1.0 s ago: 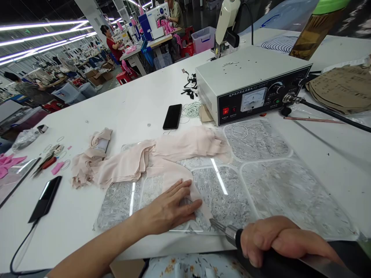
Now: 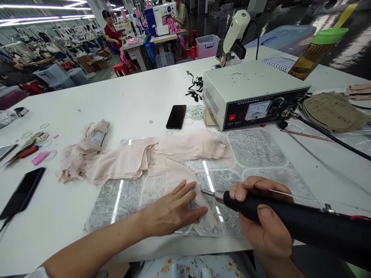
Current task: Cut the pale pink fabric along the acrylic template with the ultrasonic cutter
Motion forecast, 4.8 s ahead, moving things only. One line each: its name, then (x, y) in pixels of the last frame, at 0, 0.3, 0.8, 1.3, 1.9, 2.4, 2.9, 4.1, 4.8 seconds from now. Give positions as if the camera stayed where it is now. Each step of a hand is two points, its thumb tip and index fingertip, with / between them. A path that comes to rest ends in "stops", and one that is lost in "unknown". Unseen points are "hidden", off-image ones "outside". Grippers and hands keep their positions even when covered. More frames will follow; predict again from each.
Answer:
black handheld ultrasonic cutter: (290, 220) (285, 213) (285, 208) (286, 208) (291, 213) (288, 212) (287, 211) (285, 213) (278, 217)
right hand: (259, 201)/(259, 189) (255, 197)/(256, 186) (256, 194)/(257, 186) (255, 195)/(258, 186) (255, 195)/(259, 187) (255, 195)/(257, 185) (255, 195)/(258, 186) (266, 201)/(264, 189) (263, 207)/(259, 198)

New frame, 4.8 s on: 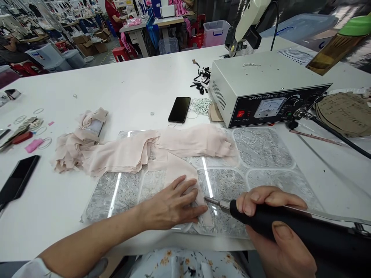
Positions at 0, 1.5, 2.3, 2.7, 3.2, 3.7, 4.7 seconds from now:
black handheld ultrasonic cutter: (296, 230) (283, 221) (282, 217) (286, 217) (282, 219) (282, 216) (280, 211)
right hand: (277, 217)/(272, 207) (255, 206)/(257, 200) (257, 204)/(257, 197) (264, 206)/(263, 198) (255, 204)/(256, 200) (252, 199)/(254, 194) (245, 192)/(247, 188)

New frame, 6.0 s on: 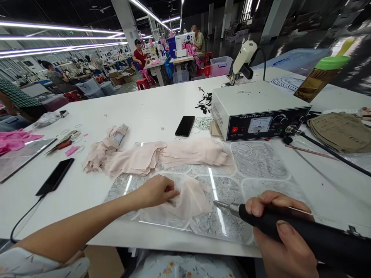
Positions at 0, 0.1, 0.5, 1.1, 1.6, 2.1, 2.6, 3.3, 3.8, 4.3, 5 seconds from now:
black handheld ultrasonic cutter: (299, 232) (296, 232) (300, 238) (308, 239) (304, 241) (293, 237) (297, 239) (299, 237) (296, 235) (291, 233) (283, 230)
pale pink fabric piece: (187, 199) (186, 200) (186, 200) (184, 210) (182, 211) (180, 213) (181, 211) (181, 210) (180, 211) (180, 213) (180, 215)
left hand: (180, 190)/(169, 197) (179, 185)/(174, 191) (194, 176)/(190, 178) (189, 198)/(198, 198) (193, 198)/(201, 198) (191, 199)/(199, 199) (190, 199)/(198, 201) (195, 198)/(204, 202) (194, 200)/(204, 201) stops
right hand: (278, 218)/(279, 207) (274, 216)/(273, 205) (270, 219)/(269, 207) (279, 219)/(275, 206) (283, 227)/(278, 210) (278, 226)/(274, 210) (277, 224)/(272, 209) (280, 223)/(275, 208) (277, 222)/(274, 208) (274, 224)/(270, 208) (272, 222)/(267, 209)

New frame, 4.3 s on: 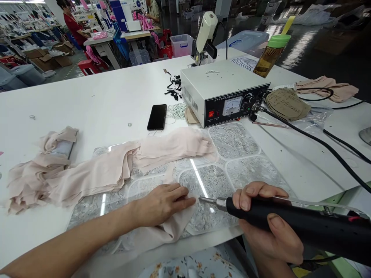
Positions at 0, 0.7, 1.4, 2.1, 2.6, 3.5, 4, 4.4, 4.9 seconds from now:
black handheld ultrasonic cutter: (291, 221) (284, 220) (290, 221) (285, 219) (287, 220) (273, 212) (273, 213) (269, 213) (261, 209)
right hand: (273, 214)/(266, 198) (272, 213)/(263, 199) (270, 213)/(265, 203) (264, 212)/(260, 203) (267, 213)/(261, 202) (259, 205)/(255, 197) (262, 209)/(257, 200) (258, 206)/(254, 198) (248, 204)/(246, 196)

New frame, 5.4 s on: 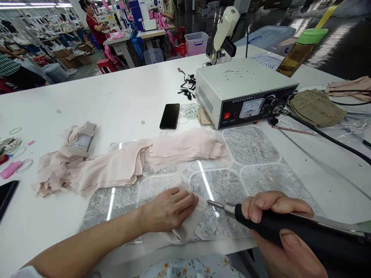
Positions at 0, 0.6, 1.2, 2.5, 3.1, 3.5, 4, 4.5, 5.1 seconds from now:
black handheld ultrasonic cutter: (298, 233) (297, 230) (289, 228) (280, 220) (302, 243) (307, 244) (296, 235) (281, 227) (287, 236)
pale pink fabric piece: (183, 225) (183, 226) (182, 227) (182, 226) (195, 238) (194, 233) stops
left hand: (192, 209)/(199, 200) (194, 212)/(202, 202) (192, 210)/(200, 202) (188, 208)/(195, 200) (200, 226)/(205, 217) (191, 222)/(199, 211) (190, 221)/(198, 210) (190, 222)/(197, 210) (189, 227)/(196, 216)
right hand: (287, 224)/(280, 216) (283, 222)/(278, 213) (267, 216)/(265, 211) (252, 208)/(252, 202) (287, 234)/(283, 226) (290, 234)/(285, 226) (279, 227)/(276, 217) (261, 220)/(259, 212) (270, 226)/(266, 219)

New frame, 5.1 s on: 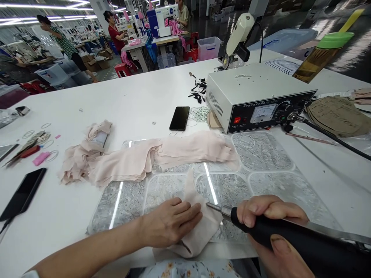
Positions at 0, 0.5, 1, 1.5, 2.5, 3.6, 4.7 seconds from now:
black handheld ultrasonic cutter: (294, 239) (286, 248) (292, 252) (297, 248) (317, 253) (303, 220) (300, 218)
pale pink fabric piece: (198, 231) (203, 229) (202, 229) (200, 232) (198, 227) (199, 222) (198, 223)
left hand: (194, 225)/(201, 216) (199, 230)/(201, 221) (196, 228)/(203, 220) (194, 225)/(202, 218) (195, 211)/(201, 205) (194, 212)/(201, 199) (197, 211)/(199, 202)
right hand: (277, 228)/(273, 222) (290, 246)/(281, 238) (285, 246)/(279, 232) (282, 240)/(278, 227) (286, 242)/(278, 230) (263, 199)/(262, 189) (263, 198)/(264, 190)

